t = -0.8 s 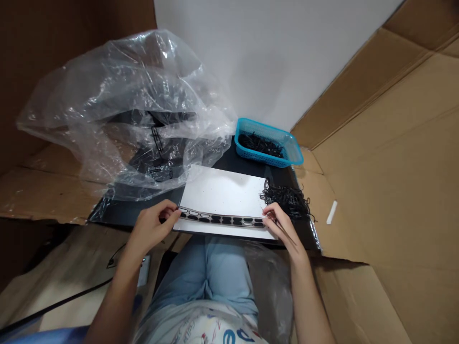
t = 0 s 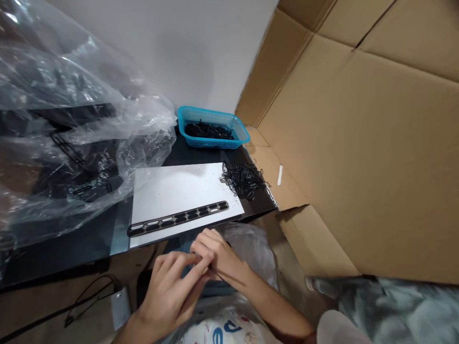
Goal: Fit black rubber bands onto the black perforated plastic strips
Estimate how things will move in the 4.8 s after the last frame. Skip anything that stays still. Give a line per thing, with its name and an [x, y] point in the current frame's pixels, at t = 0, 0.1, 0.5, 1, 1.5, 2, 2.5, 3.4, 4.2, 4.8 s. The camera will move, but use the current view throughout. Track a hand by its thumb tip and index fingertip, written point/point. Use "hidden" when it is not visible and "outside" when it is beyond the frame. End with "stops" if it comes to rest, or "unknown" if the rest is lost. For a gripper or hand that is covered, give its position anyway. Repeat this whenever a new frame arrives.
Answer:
black perforated strip: [179, 218] [179, 218] [179, 218] [179, 218] [174, 218] [173, 219] [171, 219] [172, 224] stops
black tweezers: [219, 270] [221, 272] [210, 292] [205, 244] [201, 244] [200, 242] [199, 239] [202, 224] [205, 231] [200, 247]
left hand: [195, 274]/[209, 260] [194, 269]/[210, 266] [192, 291]/[209, 290] [146, 270]/[146, 259] [166, 234]/[166, 228] [167, 235]/[168, 229] [166, 232]/[168, 231] stops
right hand: [190, 266]/[194, 259] [192, 270]/[196, 257] [188, 278]/[187, 276] [187, 236]/[182, 237] [184, 237]/[177, 237] [182, 235]/[176, 236] [181, 234]/[176, 235] [182, 228]/[182, 234] [186, 232]/[184, 237] [184, 239]/[178, 245]

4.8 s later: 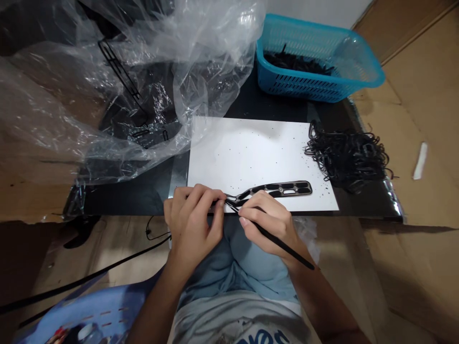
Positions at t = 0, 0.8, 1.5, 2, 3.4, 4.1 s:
black perforated strip: [242, 198] [242, 199] [243, 201] [247, 203] [252, 210] [265, 226]
black tweezers: [273, 238] [275, 237] [277, 248] [284, 260] [274, 252] [296, 277]
left hand: [221, 200]/[224, 202] [220, 200]/[224, 201] [220, 208]/[224, 205] [223, 216]/[226, 211] [211, 242]/[207, 221] [244, 245]/[241, 257]
right hand: [247, 216]/[239, 223] [248, 216]/[244, 229] [252, 226]/[247, 234] [254, 235]/[250, 232] [257, 237]/[252, 248] [272, 262]/[278, 278]

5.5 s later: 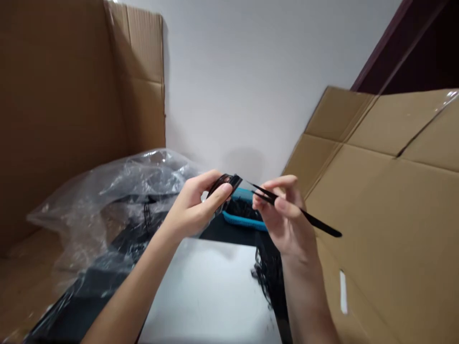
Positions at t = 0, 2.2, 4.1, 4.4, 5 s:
black perforated strip: [229, 183] [241, 199] [244, 200] [237, 196] [236, 198]
black tweezers: [293, 208] [283, 223] hidden hidden [272, 223]
left hand: [234, 186]/[226, 200] [235, 200]/[226, 211] [242, 207]/[232, 222] [233, 202]/[230, 213] [232, 203]/[226, 215]
right hand: [271, 202]/[270, 192] [258, 218]/[265, 213] unknown

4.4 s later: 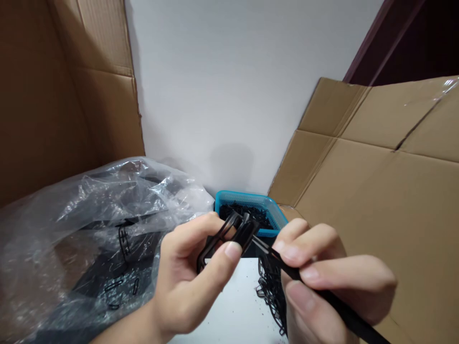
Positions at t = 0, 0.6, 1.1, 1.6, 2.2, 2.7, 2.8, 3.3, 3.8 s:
black perforated strip: [242, 231] [241, 234] [243, 240] [246, 244] [248, 237] [244, 231] [245, 232] [253, 241] [243, 235]
black tweezers: hidden [314, 294] [314, 261] [289, 254] [298, 252] [329, 294] [327, 293] [322, 294] [319, 263]
left hand: [239, 242]/[234, 261] [236, 244]/[229, 266] [247, 250]/[233, 275] [245, 259]/[239, 268] [245, 247]/[240, 261] [241, 243]/[240, 256] [241, 245]/[240, 257] [251, 252]/[248, 271] [240, 239]/[231, 261]

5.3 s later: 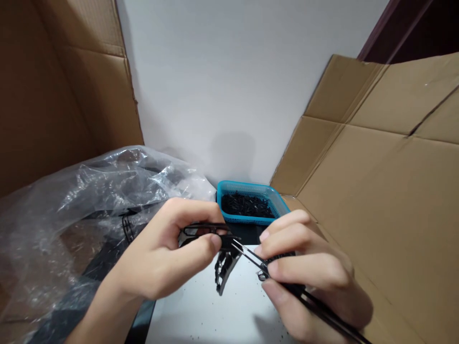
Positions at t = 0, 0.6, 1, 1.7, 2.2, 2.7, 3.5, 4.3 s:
black perforated strip: [229, 243] [234, 245] [237, 247] [238, 259] [246, 273] [251, 260] [226, 204] [217, 208]
black tweezers: hidden [294, 298] [324, 293] [278, 240] [279, 250] [274, 241] [261, 318] [225, 234]
left hand: [226, 237]/[221, 256] [224, 241]/[219, 252] [227, 241]/[226, 250] [237, 253]/[229, 260] [253, 260]/[241, 278] [245, 253]/[233, 267] [216, 198]/[214, 214] [199, 197]/[194, 210]

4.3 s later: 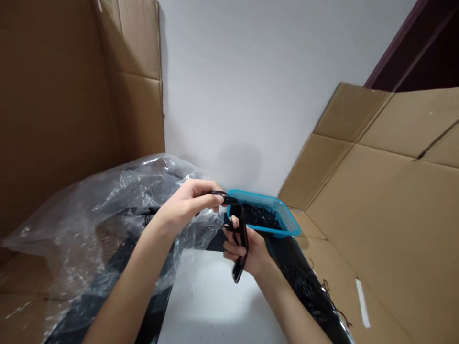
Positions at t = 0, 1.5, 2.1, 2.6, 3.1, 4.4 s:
black perforated strip: [236, 210] [278, 227] [274, 211] [256, 218] [259, 221] [254, 205]
black tweezers: [240, 235] [330, 211] [318, 198] [306, 208] [289, 222] hidden
left hand: [225, 199]/[220, 209] [274, 247]/[265, 245] [273, 221]/[269, 227] [260, 221]/[257, 227] [257, 222]/[257, 226] [261, 211]/[249, 225]
right hand: [242, 225]/[233, 230] [298, 209]/[299, 202] [291, 193]/[293, 188] unknown

